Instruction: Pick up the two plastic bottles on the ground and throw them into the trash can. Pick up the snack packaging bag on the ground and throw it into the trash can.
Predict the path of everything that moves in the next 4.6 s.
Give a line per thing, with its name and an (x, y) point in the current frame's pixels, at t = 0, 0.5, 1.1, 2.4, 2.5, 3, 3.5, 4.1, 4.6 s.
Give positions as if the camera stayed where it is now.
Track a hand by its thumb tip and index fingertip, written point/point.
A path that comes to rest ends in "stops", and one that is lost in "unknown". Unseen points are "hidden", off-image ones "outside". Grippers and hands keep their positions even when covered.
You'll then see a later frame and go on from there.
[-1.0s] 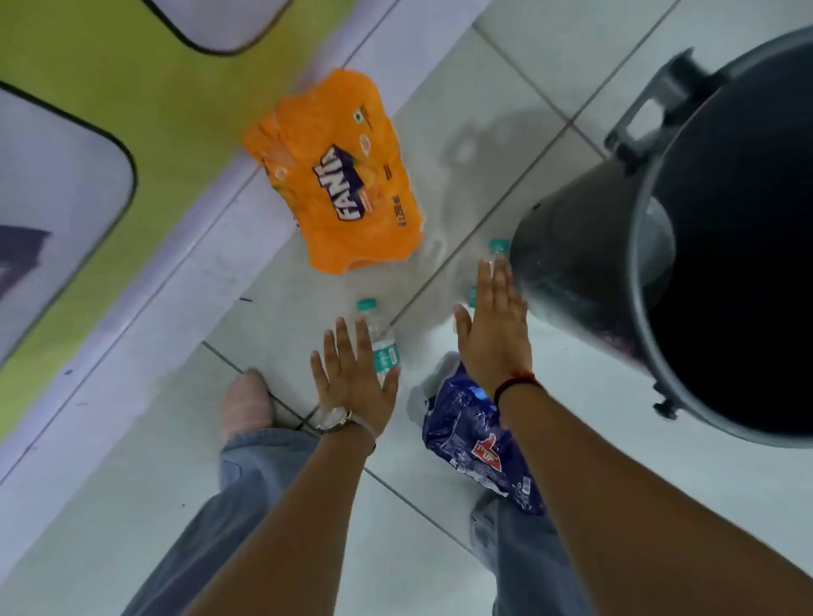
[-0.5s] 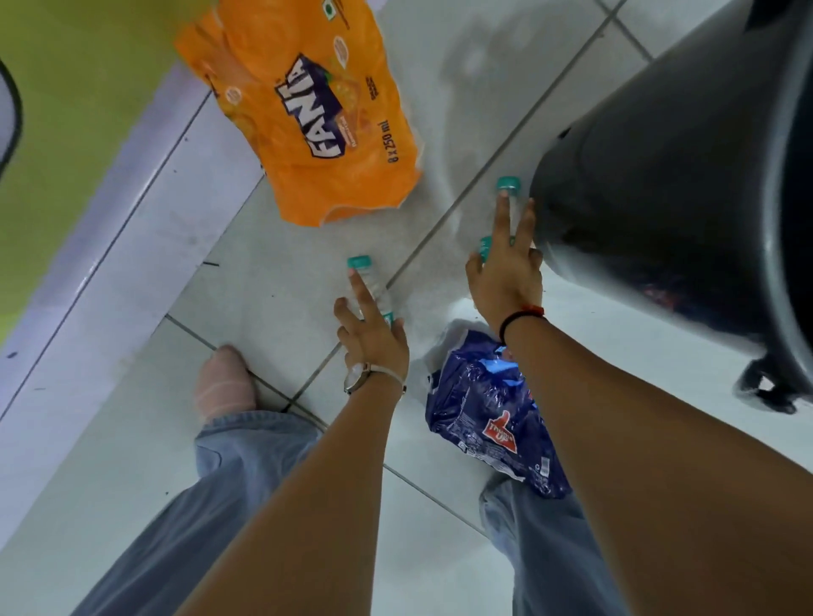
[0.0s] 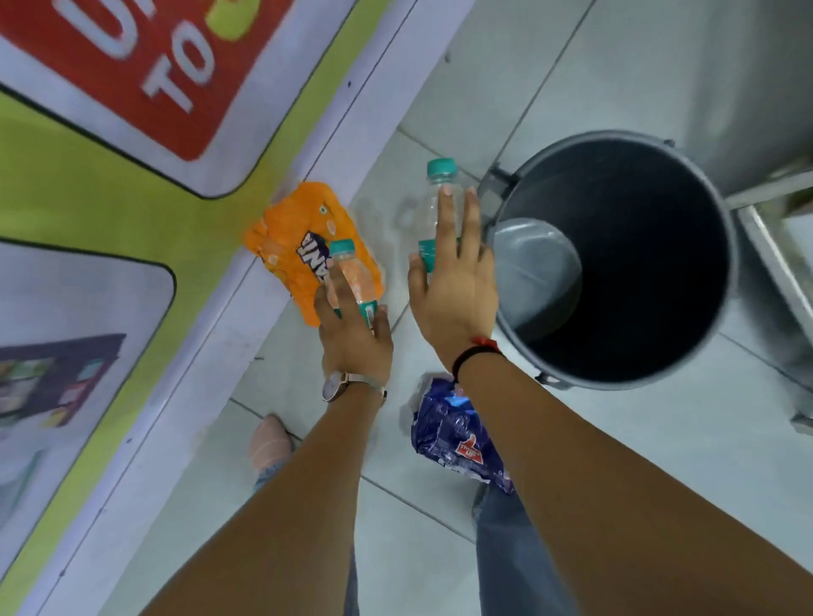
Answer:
clear plastic bottle with teal cap: (354, 290) (542, 171) (522, 259) (522, 259) (522, 259) (522, 259) (522, 259) (522, 259) hidden
clear plastic bottle with teal cap: (440, 229) (619, 260) (560, 279) stops
blue Thums Up plastic wrapper: (460, 436) (460, 436) (460, 436) (434, 388) (418, 367) (336, 244) (354, 239) (383, 96) (554, 30)
orange Fanta plastic wrapper: (311, 251) (311, 251) (311, 251) (311, 251) (311, 251) (311, 251) (322, 244) (348, 155) (495, 113)
left hand: (382, 302)/(330, 261) (591, 198)/(572, 116) (575, 265)/(571, 200) (402, 401)/(427, 383) (378, 370)/(401, 357) (292, 270)/(314, 224) (294, 251)/(318, 230) (281, 115)/(335, 60) (438, 19)/outside
right hand: (418, 255)/(447, 188) (602, 272)/(642, 224) (608, 291)/(643, 254) (443, 473)/(444, 435) (421, 440)/(419, 412) (311, 295)/(329, 258) (357, 289)/(356, 261) (422, 189)/(408, 132) (583, 164)/(586, 74)

